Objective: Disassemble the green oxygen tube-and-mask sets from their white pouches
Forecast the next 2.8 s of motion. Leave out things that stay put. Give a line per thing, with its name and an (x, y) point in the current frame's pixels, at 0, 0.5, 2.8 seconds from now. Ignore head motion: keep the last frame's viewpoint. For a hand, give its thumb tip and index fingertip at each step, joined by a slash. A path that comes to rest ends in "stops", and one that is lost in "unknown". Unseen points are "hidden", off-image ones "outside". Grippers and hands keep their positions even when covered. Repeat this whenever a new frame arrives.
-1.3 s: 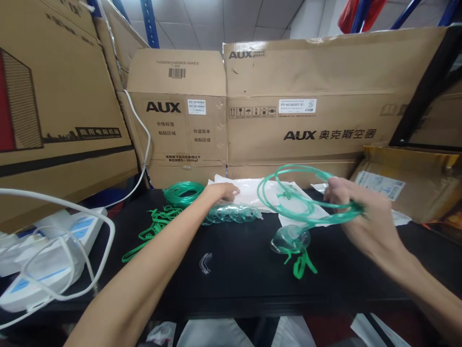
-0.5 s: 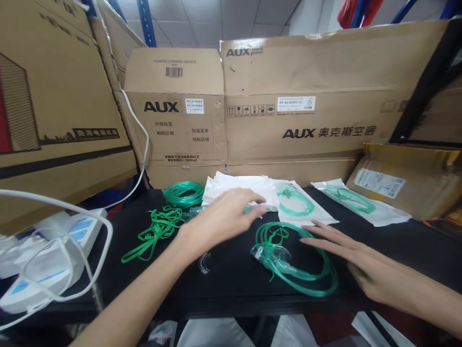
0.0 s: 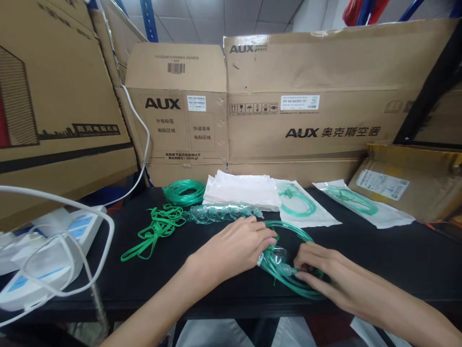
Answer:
coiled green oxygen tube: (292, 260) (287, 254) (332, 225)
clear green oxygen mask: (274, 257) (277, 243) (241, 253)
green elastic strap: (273, 237) (276, 228) (249, 233)
left hand: (272, 243)/(276, 238) (264, 230)/(264, 223) (262, 215)/(245, 196)
right hand: (298, 276)/(300, 280) (302, 260)/(307, 267) (326, 201)/(316, 196)

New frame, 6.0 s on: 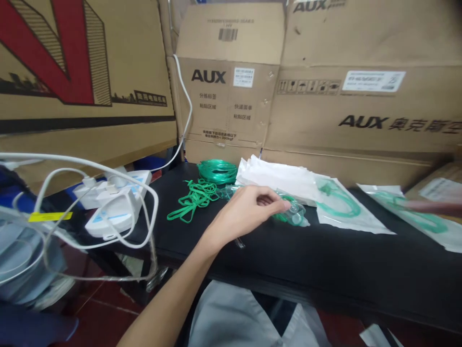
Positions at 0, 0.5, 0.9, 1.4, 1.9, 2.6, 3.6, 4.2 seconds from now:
clear green oxygen mask: (290, 212) (311, 209) (314, 214) (379, 203) (340, 216) (340, 213) (430, 194) (395, 196)
green elastic strap: (279, 216) (284, 233) (304, 210) (302, 200) (317, 206) (302, 207) (207, 186) (206, 191)
left hand: (293, 203)/(286, 214) (314, 223)/(302, 226) (303, 217)/(307, 234) (284, 189)/(282, 200) (315, 216)/(331, 215) (317, 216)/(303, 229) (208, 175)/(203, 181) (203, 194)/(205, 187)

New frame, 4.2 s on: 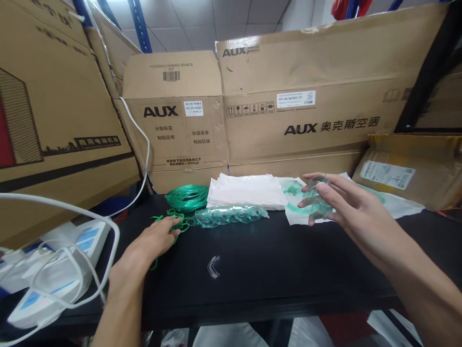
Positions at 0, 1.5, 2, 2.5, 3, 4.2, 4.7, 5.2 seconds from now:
clear green oxygen mask: (320, 198) (260, 222) (262, 227) (267, 220) (265, 221) (271, 226) (275, 233) (276, 229)
left hand: (175, 229)/(179, 219) (258, 213)/(264, 217) (265, 221)/(267, 215) (268, 221)/(265, 221) (266, 220)/(268, 224) (266, 233)/(271, 212) (264, 236)/(269, 226) (238, 263)/(237, 263)
right hand: (318, 185)/(304, 179) (268, 219)/(261, 209) (271, 221)/(261, 206) (271, 216)/(263, 207) (271, 220)/(260, 209) (271, 234)/(266, 218) (271, 235)/(265, 221) (276, 229)/(272, 217)

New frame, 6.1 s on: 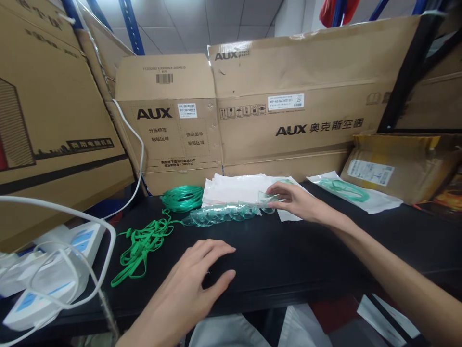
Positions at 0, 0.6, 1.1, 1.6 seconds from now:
clear green oxygen mask: (270, 201) (256, 206) (250, 209) (249, 210)
left hand: (228, 271)/(234, 252) (241, 209)/(245, 205) stops
right hand: (269, 205)/(269, 196) (263, 207)/(258, 199) (263, 209)/(255, 200) (257, 213)/(250, 206)

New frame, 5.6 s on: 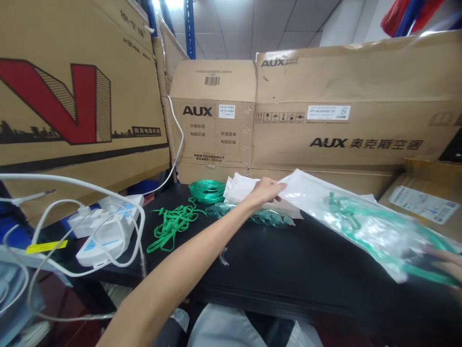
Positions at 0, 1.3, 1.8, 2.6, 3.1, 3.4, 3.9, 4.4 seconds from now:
white pouch: (343, 218) (268, 195) stops
coiled green oxygen tube: hidden (352, 263) (344, 275) (332, 280) (328, 289) (329, 290) stops
clear green oxygen mask with strap: hidden (294, 237) (293, 232) (280, 239) (280, 249) (284, 245) (287, 249) (289, 258)
left hand: (286, 185)/(284, 194) (255, 201)/(257, 194) (267, 200)/(260, 194) (279, 189)/(262, 182) (300, 226)/(292, 234) (312, 252)/(299, 251) (304, 259)/(290, 257) (294, 264)/(289, 258)

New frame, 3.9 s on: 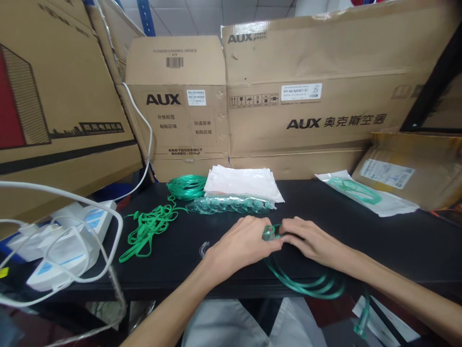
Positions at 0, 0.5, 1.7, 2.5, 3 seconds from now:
coiled green oxygen tube: (307, 267) (307, 268) (308, 267) (308, 256) (312, 253)
clear green oxygen mask with strap: (268, 234) (270, 243) (269, 250) (238, 229) (236, 233)
left hand: (282, 242)/(270, 242) (273, 248)/(269, 243) (267, 250)/(267, 251) (269, 230)/(267, 225) (289, 233)/(283, 225)
right hand: (282, 237)/(284, 244) (281, 243)/(281, 250) (280, 240)/(281, 251) (283, 235)/(280, 233) unknown

